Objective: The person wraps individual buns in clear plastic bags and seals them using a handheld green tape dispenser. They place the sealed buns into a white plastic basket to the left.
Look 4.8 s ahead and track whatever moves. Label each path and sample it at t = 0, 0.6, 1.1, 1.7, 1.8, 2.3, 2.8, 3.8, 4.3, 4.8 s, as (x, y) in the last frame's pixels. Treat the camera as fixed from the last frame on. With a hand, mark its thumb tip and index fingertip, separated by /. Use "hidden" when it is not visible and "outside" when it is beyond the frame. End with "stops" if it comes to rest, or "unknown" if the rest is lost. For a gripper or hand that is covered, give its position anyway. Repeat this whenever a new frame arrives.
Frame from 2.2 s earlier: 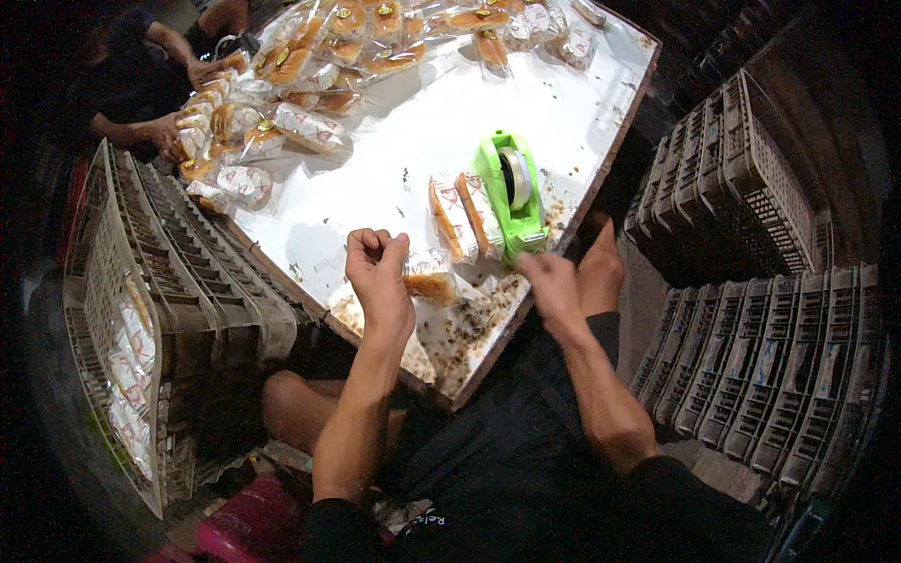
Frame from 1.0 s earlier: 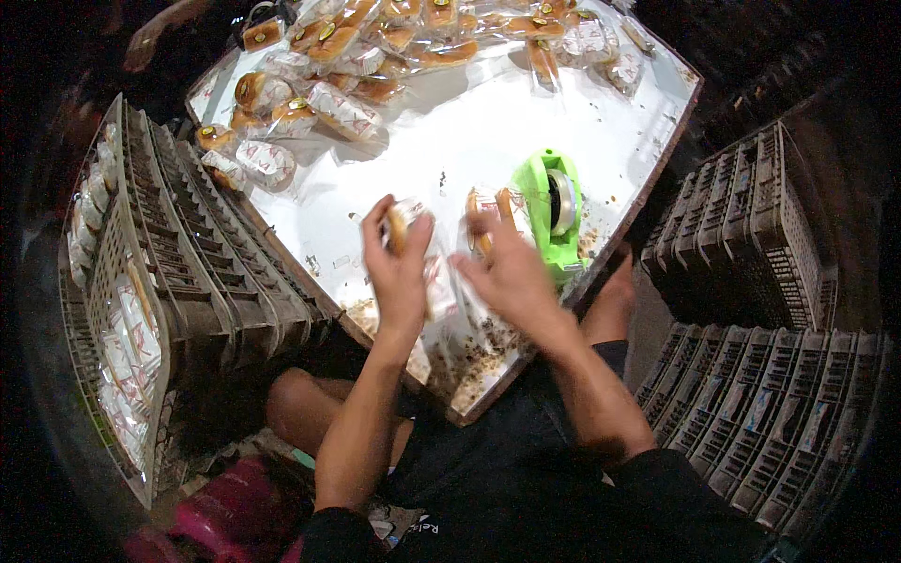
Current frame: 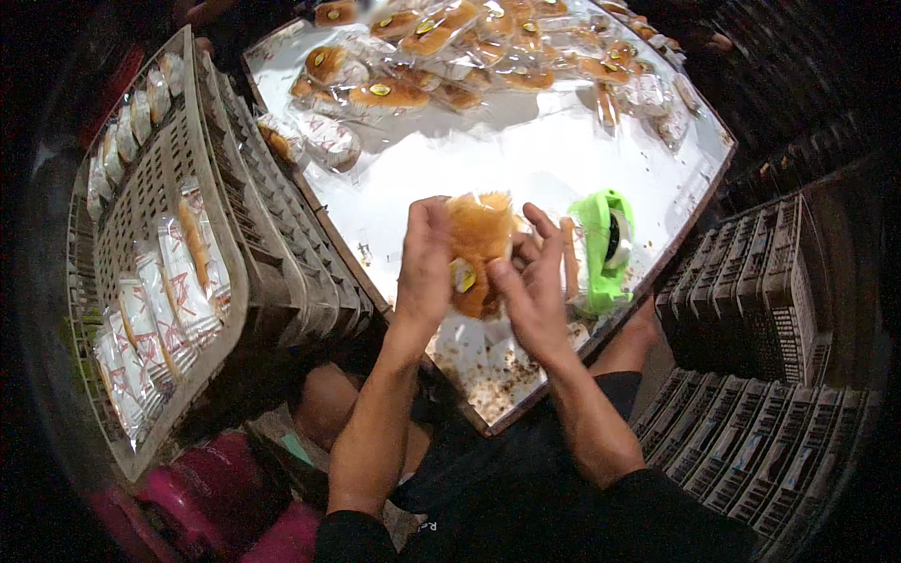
bun in clear plastic bag: (479, 253) (568, 302) (520, 309) (529, 329) (515, 304) (552, 348) (562, 342) (536, 327) (515, 315) (527, 315)
left hand: (453, 204)/(452, 207) (520, 280)/(508, 282) (472, 279)/(478, 281) (468, 271)/(473, 276) (455, 261)/(461, 270) (487, 262)/(488, 273) (548, 299)/(536, 291) (553, 290)/(531, 274) (504, 270)/(485, 263) (515, 264)/(493, 257)
right hand: (494, 260)/(517, 210) (619, 312)/(613, 272) (527, 298)/(527, 285) (553, 323)/(563, 320) (534, 323)/(542, 318) (580, 289)/(573, 280) (578, 275)/(588, 263) (548, 291)/(559, 286) (614, 282)/(622, 285) (561, 324)/(558, 323)

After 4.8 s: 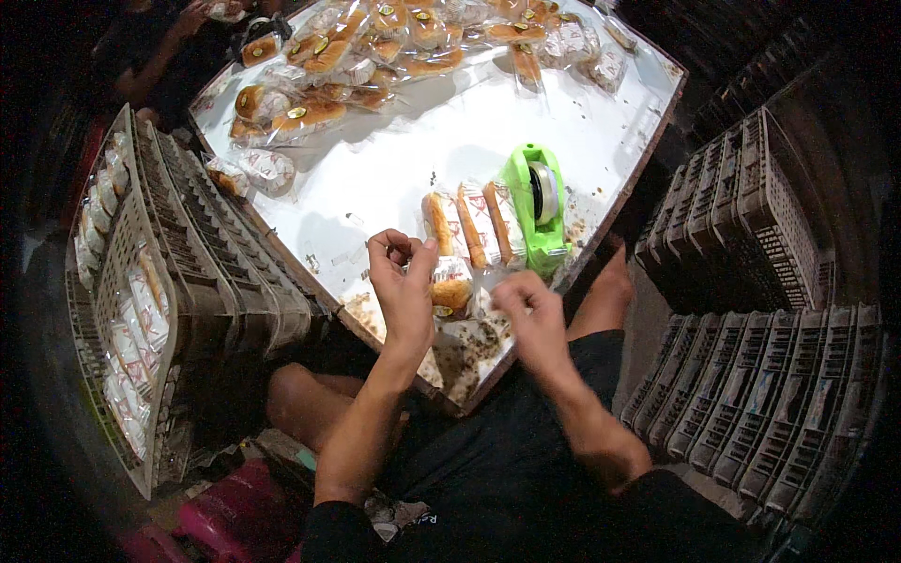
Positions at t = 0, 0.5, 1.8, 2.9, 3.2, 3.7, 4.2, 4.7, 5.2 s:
bun in clear plastic bag: (446, 287) (437, 317) hidden hidden (393, 231) stops
bun in clear plastic bag: hidden hidden (363, 261) (396, 329) (387, 314) (373, 320) (412, 286) (427, 295) (427, 301)
left hand: (430, 241)/(410, 239) (408, 262)/(384, 239) (320, 209)/(360, 196) (370, 230)/(376, 232) (399, 248)/(404, 249) (391, 234)/(393, 243) (413, 246)/(396, 256) (414, 250)/(400, 258) (420, 262)/(410, 272)
right hand: (498, 291)/(498, 291) (441, 287)/(425, 277) (421, 253)/(429, 207) (472, 218)/(465, 215) (440, 219)/(435, 204) (406, 253)/(402, 229) (483, 236)/(493, 217) (551, 260)/(556, 268) (455, 264)/(451, 251)

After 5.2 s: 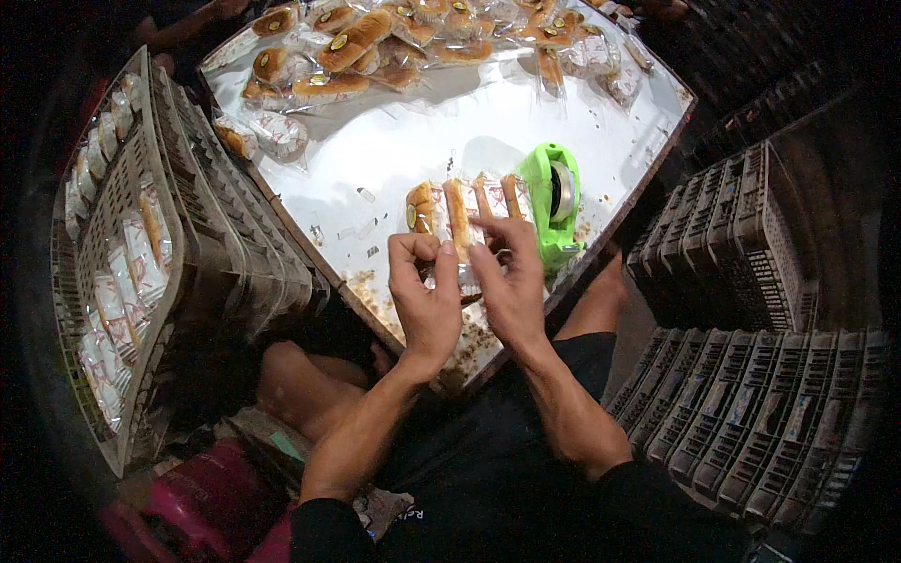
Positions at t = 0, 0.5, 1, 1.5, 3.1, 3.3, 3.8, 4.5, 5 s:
bun in clear plastic bag: (462, 279) (451, 293) (397, 216) (388, 209) stops
bun in clear plastic bag: (355, 39) (355, 39) (355, 39) (378, 147) (453, 296) (454, 298) (442, 270) (469, 283) (434, 271)
left hand: (442, 244)/(430, 252) (428, 230)/(407, 227) (408, 207)/(378, 212) (396, 200)/(314, 181) (416, 219)/(434, 227) (436, 220)/(435, 237) (432, 232)/(404, 241) (441, 226)/(424, 238) (388, 211)/(378, 199)
right hand: (479, 249)/(476, 235) (457, 270)/(441, 262) (389, 102)/(395, 100) (359, 131)/(358, 126) (453, 255)/(459, 211) (460, 250)/(466, 228) (544, 234)/(565, 213) (471, 279)/(477, 270) (455, 248)/(437, 250)

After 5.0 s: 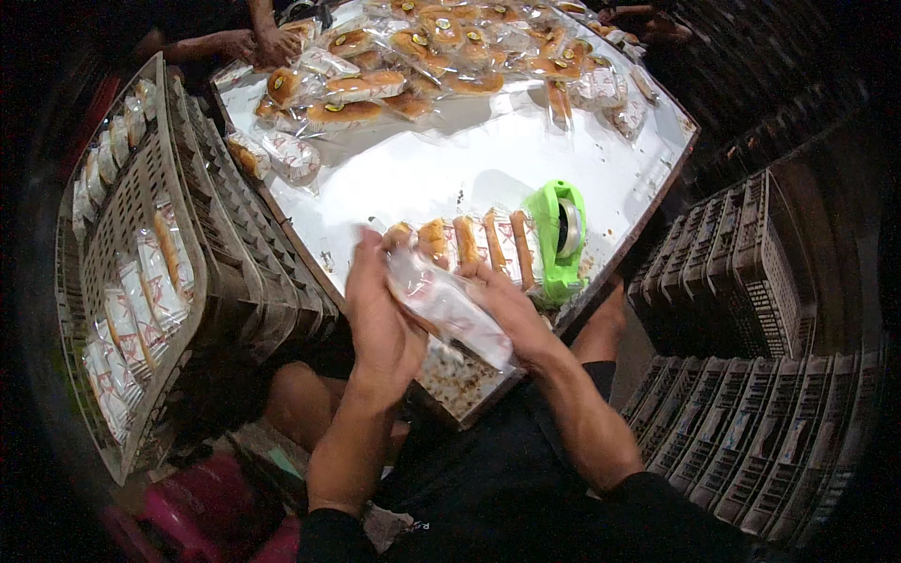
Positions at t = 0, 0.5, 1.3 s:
bun in clear plastic bag: (443, 305) (408, 254) (384, 246)
bun in clear plastic bag: (365, 87) (365, 87) (454, 233)
left hand: (402, 248)/(391, 235) (426, 257)/(384, 231) (412, 240)/(412, 232)
right hand: (463, 283)/(446, 284) (397, 140)/(412, 122) (445, 227)/(476, 182)

